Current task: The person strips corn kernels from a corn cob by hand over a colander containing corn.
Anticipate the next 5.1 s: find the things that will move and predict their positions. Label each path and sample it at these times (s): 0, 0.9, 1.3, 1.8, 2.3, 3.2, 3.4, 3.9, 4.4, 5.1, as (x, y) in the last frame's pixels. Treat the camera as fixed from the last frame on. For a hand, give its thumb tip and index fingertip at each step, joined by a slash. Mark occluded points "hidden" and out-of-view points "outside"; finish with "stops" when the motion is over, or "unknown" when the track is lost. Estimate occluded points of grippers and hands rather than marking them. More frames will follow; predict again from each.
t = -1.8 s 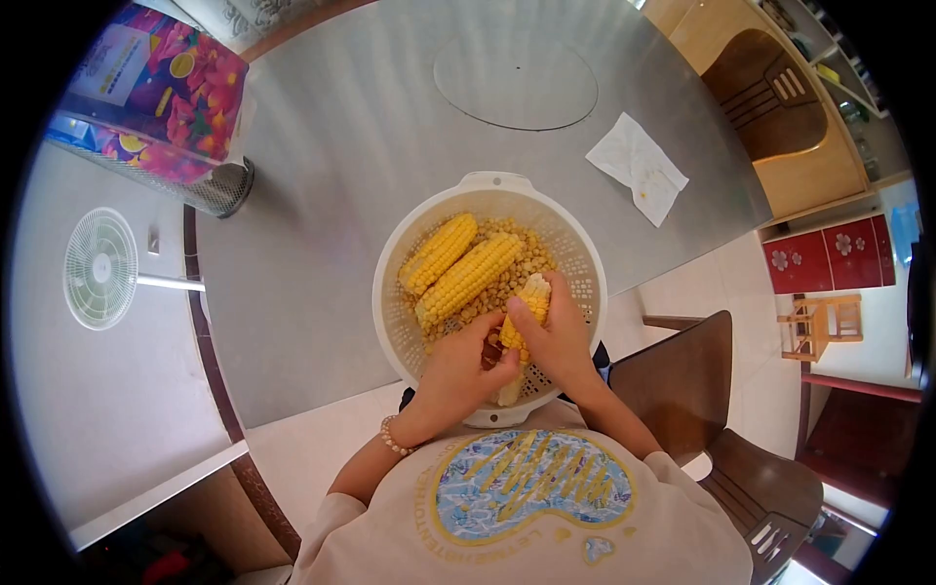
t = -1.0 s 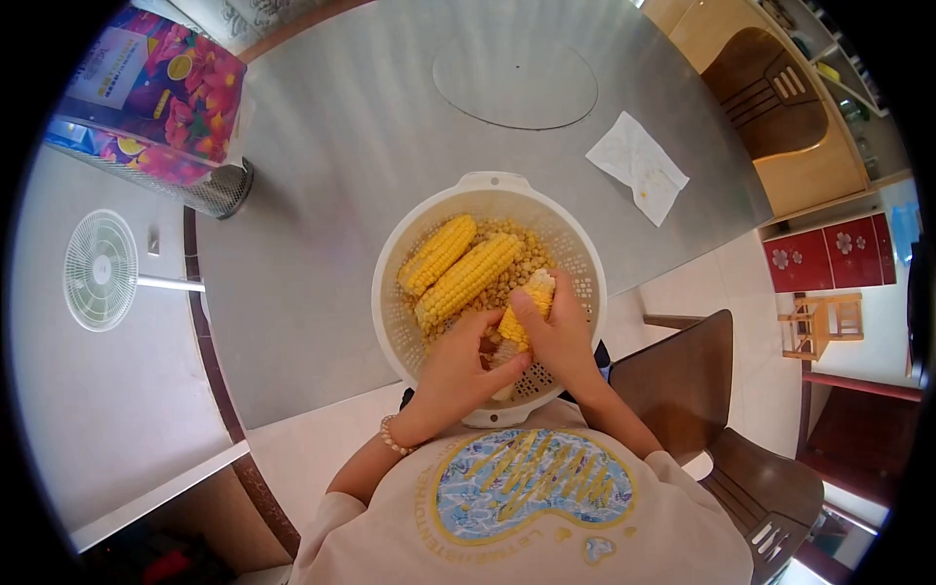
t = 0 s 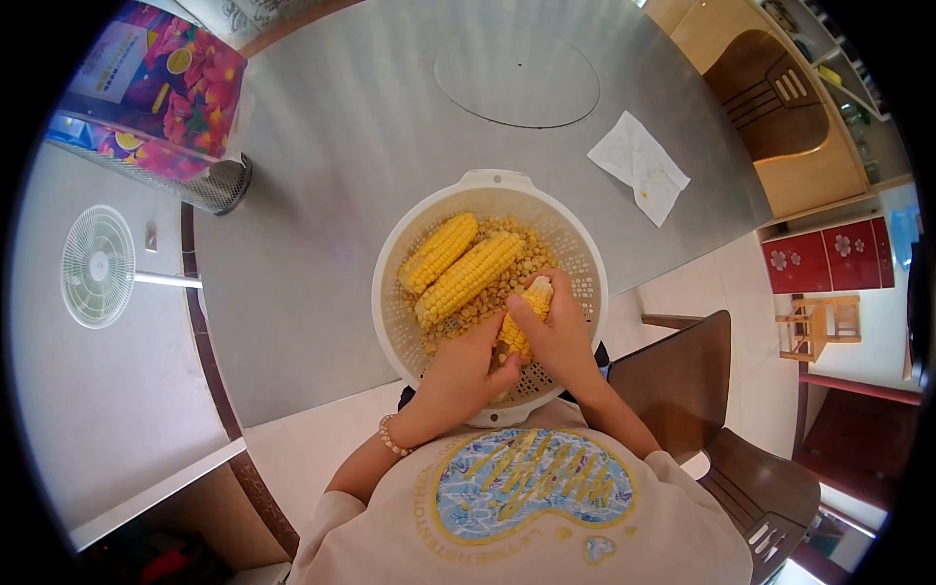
left hand: (510, 358)/(507, 311) (491, 346)/(497, 316) (516, 353)/(504, 317) (518, 348)/(505, 308) (510, 363)/(502, 312) (516, 358)/(505, 312) (507, 357)/(506, 314) (505, 329)/(499, 308) (522, 351)/(506, 313) (522, 352)/(508, 312)

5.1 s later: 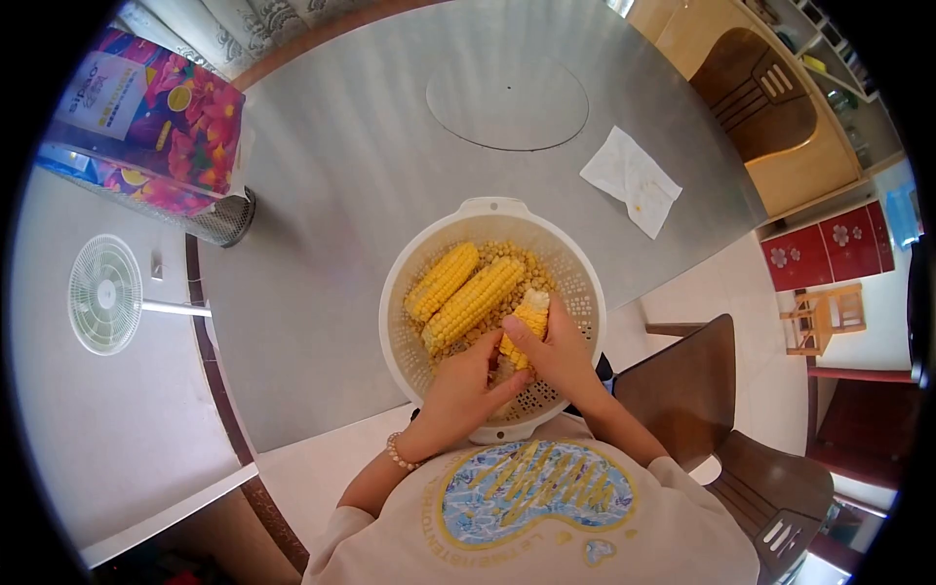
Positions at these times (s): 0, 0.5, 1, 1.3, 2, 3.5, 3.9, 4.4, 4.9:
partly stripped corn cob: (519, 342) (530, 331) (553, 347) (556, 345) (515, 326) (505, 372) (507, 367) (526, 374) (528, 370)
left hand: (523, 371)/(509, 334) (468, 333)/(478, 317) (450, 322)/(465, 316) (467, 307)/(476, 299) (525, 352)/(514, 325) (502, 366)/(502, 366) (517, 379)/(515, 360) (531, 402)/(528, 363) (531, 399)/(513, 347)
right hand: (510, 321)/(528, 303) (538, 308)/(551, 289) (588, 312)/(579, 297) (583, 299)/(572, 280) (542, 311)/(520, 300) (508, 389)/(513, 350) (524, 367)/(515, 342) (540, 351)/(529, 337) (535, 350)/(532, 343)

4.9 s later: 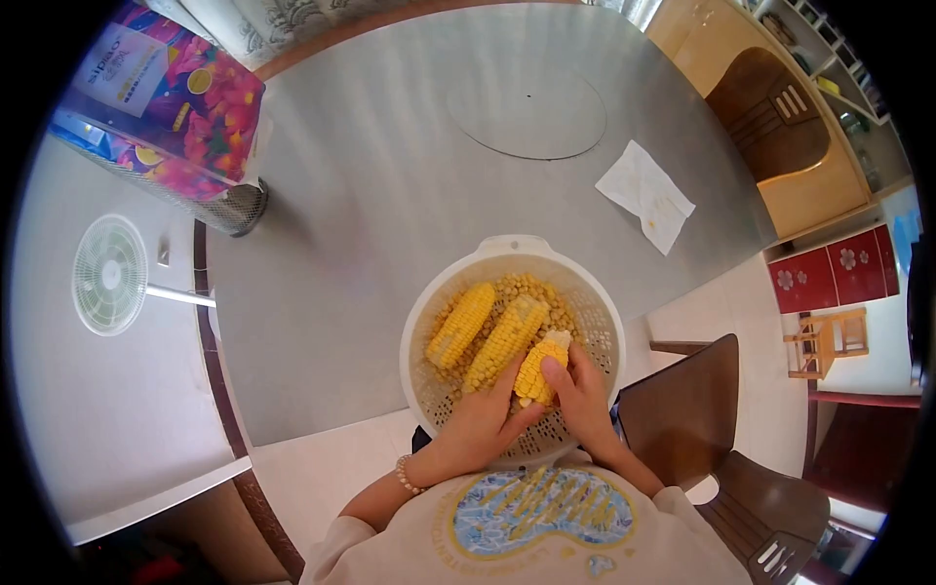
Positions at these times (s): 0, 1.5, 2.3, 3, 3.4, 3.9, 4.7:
partly stripped corn cob: (537, 379) (535, 387) (531, 380) (535, 372) (545, 359) (510, 381) (505, 391)
left hand: (538, 408)/(522, 354) (517, 387)/(524, 358) (512, 384)/(518, 363) (520, 380)/(531, 367) (527, 396)/(524, 345) (508, 368)/(511, 360) (504, 367)/(505, 358)
right hand: (544, 359)/(541, 352) (554, 358)/(540, 350) (551, 360)/(539, 355) (565, 354)/(546, 341) (533, 376)/(546, 328) (515, 406)/(522, 338) (520, 409)/(519, 350)

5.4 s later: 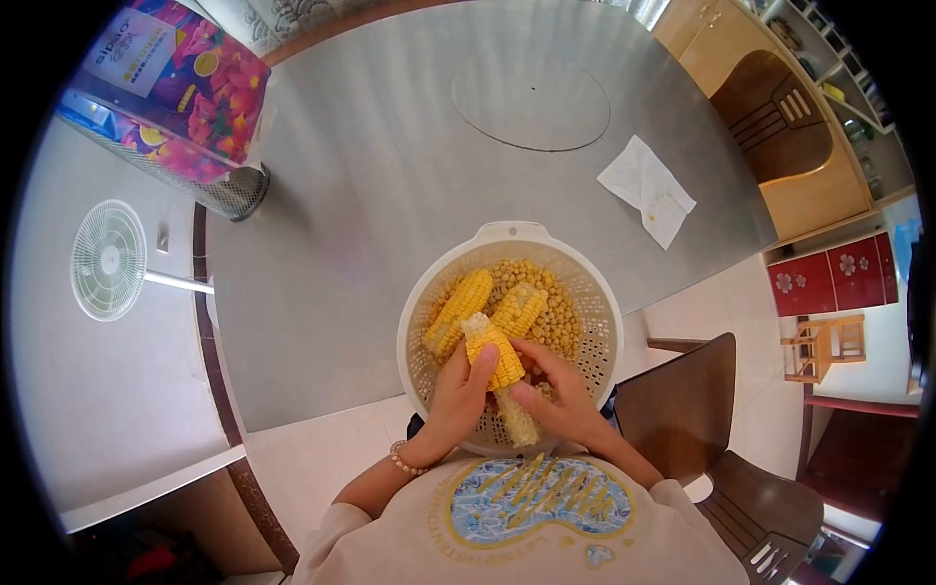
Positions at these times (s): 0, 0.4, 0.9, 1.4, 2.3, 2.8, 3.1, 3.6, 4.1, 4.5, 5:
left hand: (487, 346)/(498, 339) (500, 351)/(504, 346) (488, 347)/(498, 338) (484, 349)/(498, 341) (500, 360)/(503, 338) (488, 351)/(493, 335) (488, 352)/(489, 337) (493, 353)/(487, 335) (493, 349)/(485, 326) (505, 354)/(487, 330) (493, 349)/(487, 330)
right hand: (515, 387)/(514, 340) (525, 384)/(515, 344) (519, 382)/(511, 351) (522, 374)/(513, 351) (540, 371)/(528, 352) (527, 375)/(526, 351) (536, 375)/(533, 365) (528, 372)/(536, 363) (536, 390)/(546, 354) (520, 390)/(522, 348) (531, 381)/(521, 353)

